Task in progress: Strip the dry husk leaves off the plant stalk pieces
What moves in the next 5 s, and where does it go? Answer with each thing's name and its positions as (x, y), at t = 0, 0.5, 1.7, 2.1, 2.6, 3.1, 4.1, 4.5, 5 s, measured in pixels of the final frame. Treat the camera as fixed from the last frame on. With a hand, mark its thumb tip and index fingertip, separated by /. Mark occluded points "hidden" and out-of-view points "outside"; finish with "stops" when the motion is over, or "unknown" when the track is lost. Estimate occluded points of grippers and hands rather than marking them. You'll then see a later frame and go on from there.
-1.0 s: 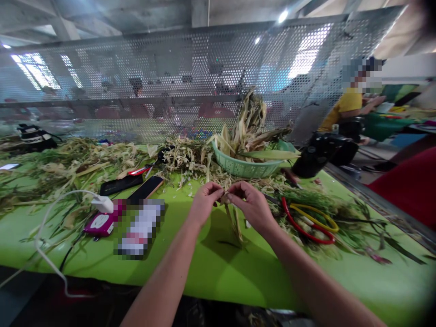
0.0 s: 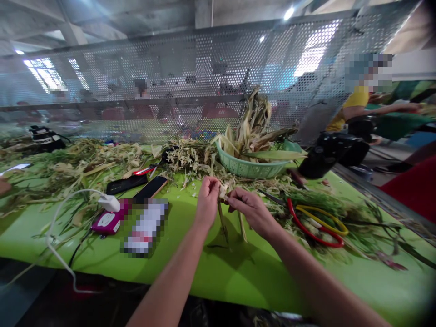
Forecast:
left hand: (219, 183)/(220, 186) (229, 187)/(229, 190) (225, 185)/(227, 190) (223, 183)/(229, 187) (226, 185)/(230, 190) (228, 188)/(228, 191) stops
right hand: (227, 199)/(232, 207) (233, 190)/(235, 197) (229, 196)/(238, 203) (232, 191)/(238, 193) (229, 195)/(234, 196) (232, 196)/(233, 198) (230, 194)/(234, 199) (231, 196)/(238, 204) (233, 191)/(237, 201)

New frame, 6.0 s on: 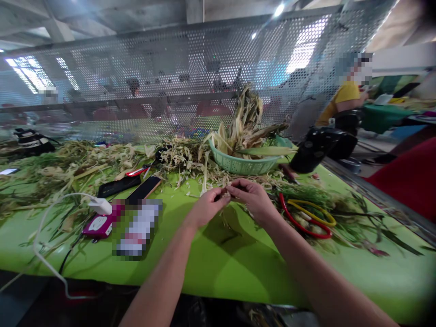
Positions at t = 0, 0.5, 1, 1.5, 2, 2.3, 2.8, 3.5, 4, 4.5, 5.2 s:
thin stalk with knotted husk leaves: (227, 193) (230, 196) (226, 188) (227, 189) (227, 187) (227, 187) (227, 191) (224, 186) (222, 189) (220, 188) (218, 189)
left hand: (232, 197)/(234, 195) (238, 202)/(238, 204) (223, 188)/(222, 190) (222, 191)/(222, 193) (226, 190)/(226, 187) (227, 192)/(224, 189) (229, 200)/(226, 201) (231, 193)/(230, 194) (222, 189)/(222, 190) stops
right hand: (228, 188)/(229, 190) (230, 185)/(233, 189) (225, 191)/(225, 187) (225, 190)/(231, 190) (226, 189)/(227, 189) (229, 186)/(227, 189) (226, 192)/(229, 194) (227, 190)/(228, 192) (227, 190)/(230, 192) (225, 191)/(231, 200) (226, 193)/(221, 190)

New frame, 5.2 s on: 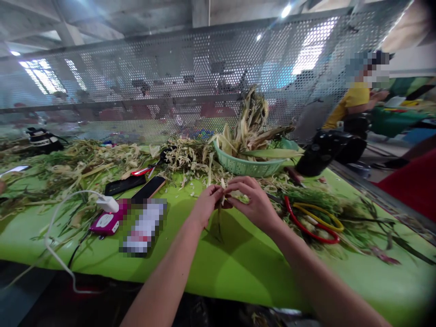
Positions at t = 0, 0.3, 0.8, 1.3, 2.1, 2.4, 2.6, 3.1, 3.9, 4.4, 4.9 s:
thin stalk with knotted husk leaves: (223, 191) (224, 191) (231, 189) (230, 191) (232, 194) (234, 197) (232, 197) (233, 195) (235, 190) (232, 192) (224, 188)
left hand: (227, 188)/(226, 192) (229, 189)/(226, 193) (234, 192)/(232, 193) (233, 194)/(233, 195) (236, 196)/(234, 199) (237, 198)/(237, 201) (235, 204)/(234, 207) (236, 195)/(233, 197) (235, 197)/(236, 193) (238, 197)/(234, 196) (228, 190)/(221, 188)
right hand: (231, 195)/(226, 191) (228, 197)/(226, 197) (236, 191)/(238, 193) (232, 191)/(229, 186) (240, 184)/(241, 186) (241, 183)/(243, 184) (238, 185)/(241, 188) (239, 185)/(241, 187) (237, 187)/(237, 189) (234, 188)/(233, 189) (229, 194)/(230, 195)

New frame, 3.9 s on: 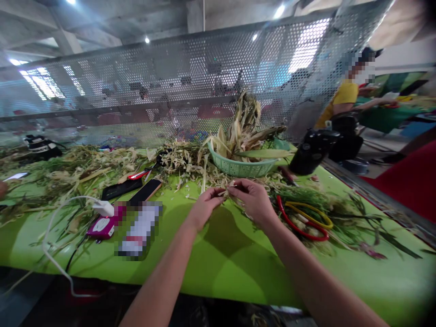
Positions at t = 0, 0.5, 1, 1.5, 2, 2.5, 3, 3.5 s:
thin stalk with knotted husk leaves: (227, 191) (225, 193) (217, 189) (217, 188) (214, 190) stops
left hand: (227, 198)/(229, 194) (229, 198)/(227, 196) (220, 191)/(214, 190) (216, 190)/(211, 190) (214, 191)/(210, 193) (211, 192)/(206, 194) (211, 193)/(207, 194) (206, 191)/(202, 192)
right hand: (228, 188)/(229, 190) (226, 189)/(225, 190) (221, 195)/(223, 196) (217, 198)/(220, 193) (217, 202)/(217, 200) (214, 202)/(215, 201) (217, 195)/(218, 197) (216, 198)/(218, 198)

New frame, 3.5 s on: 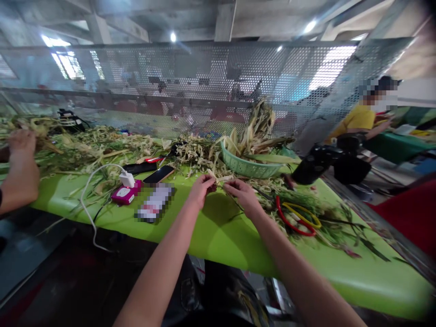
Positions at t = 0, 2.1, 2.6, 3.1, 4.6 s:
thin stalk with knotted husk leaves: (219, 182) (229, 209) stops
long pale husk strip: (218, 164) (218, 164) (218, 169) (219, 157) (228, 161)
left hand: (218, 179)/(213, 180) (216, 176)/(214, 179) (214, 167)/(214, 164) (215, 153)/(212, 155) (218, 163)/(217, 163)

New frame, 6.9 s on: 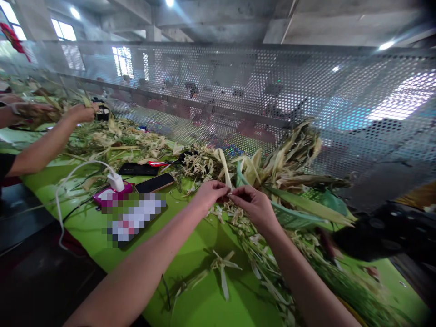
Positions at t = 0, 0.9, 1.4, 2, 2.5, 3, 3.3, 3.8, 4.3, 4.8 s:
long pale husk strip: (225, 168) (225, 167) (227, 165) (229, 166) (230, 165) (233, 165) (236, 164) (232, 165) (231, 171) (232, 167)
right hand: (228, 196)/(232, 196) (230, 196)/(231, 195) (232, 194)/(233, 195) (234, 194)/(240, 193) (233, 195)/(232, 192) (235, 193)/(234, 193) (235, 192)/(236, 193) (236, 194)/(233, 190) (237, 193)/(236, 192) (238, 191)/(239, 189)

